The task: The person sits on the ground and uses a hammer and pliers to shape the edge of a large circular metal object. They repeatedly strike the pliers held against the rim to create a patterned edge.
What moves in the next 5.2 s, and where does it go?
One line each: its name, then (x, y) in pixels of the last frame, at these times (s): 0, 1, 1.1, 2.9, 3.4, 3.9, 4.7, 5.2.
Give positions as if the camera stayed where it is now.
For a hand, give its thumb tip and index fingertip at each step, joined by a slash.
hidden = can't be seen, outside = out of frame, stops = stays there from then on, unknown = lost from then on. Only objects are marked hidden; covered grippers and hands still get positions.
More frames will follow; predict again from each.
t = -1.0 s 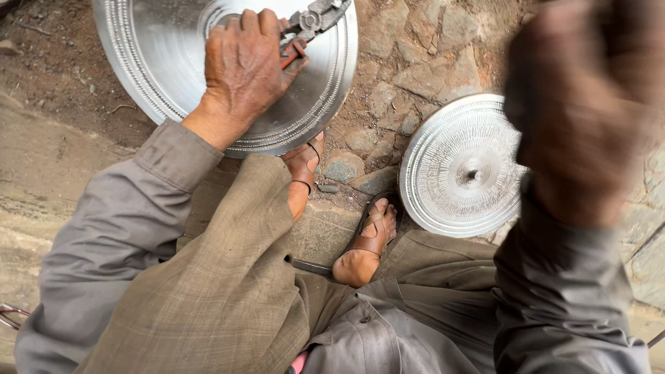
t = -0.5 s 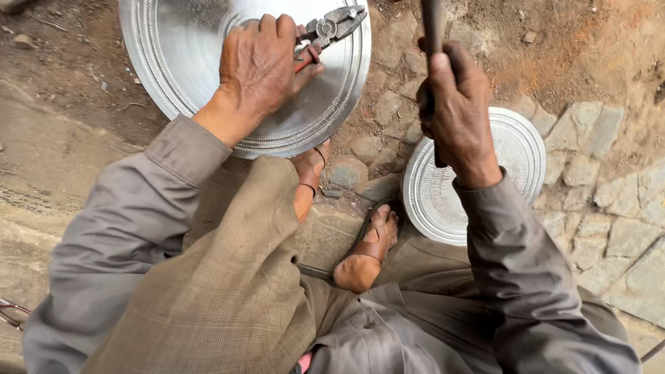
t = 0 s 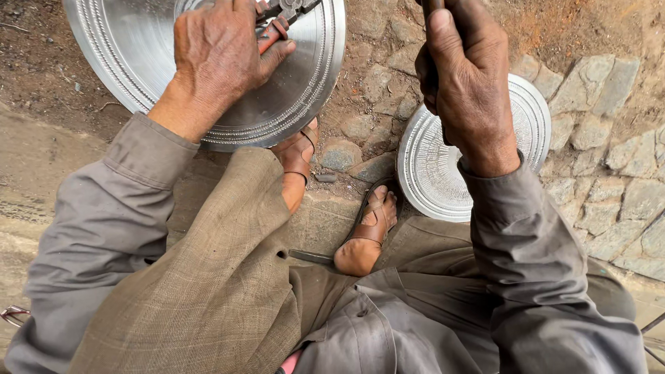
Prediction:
red-handled pliers: (288, 8) (287, 7) outside (299, 5) (267, 23) (286, 36) (318, 59) (315, 50)
small hammer with wooden handle: (436, 26) (398, 18) (424, 15) (380, 22) (429, 46) (414, 59) (361, 118) (361, 118)
left hand: (288, 50)/(249, 14) (283, 40)/(246, 6) (283, 45)/(248, 9) (283, 40)/outside (274, 40)/(247, 16) unknown
right hand: (442, 23)/(422, 12) (407, 34)/(399, 24) (430, 33)/(414, 24) (394, 42)/(393, 4) (435, 34)/(419, 19) (418, 30)/(400, 37) (345, 53)/(338, 51) (343, 46)/(338, 43)

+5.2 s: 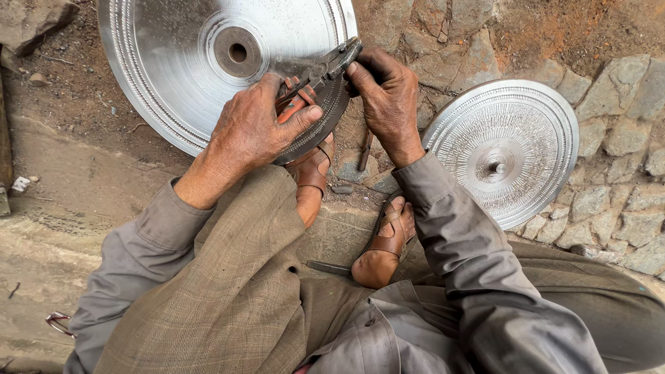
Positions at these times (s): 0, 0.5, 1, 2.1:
red-handled pliers: (322, 71) (294, 27) (290, 30) (292, 32)
small hammer with wooden handle: (369, 135) (375, 108) (373, 107) (375, 102)
left hand: (319, 115)/(287, 101) (300, 72)/(258, 47) (298, 67)/(258, 42) (298, 73)/(261, 42)
right hand: (349, 65)/(345, 62) (365, 88)/(384, 82) (358, 101)/(375, 94) (366, 88)/(369, 87)

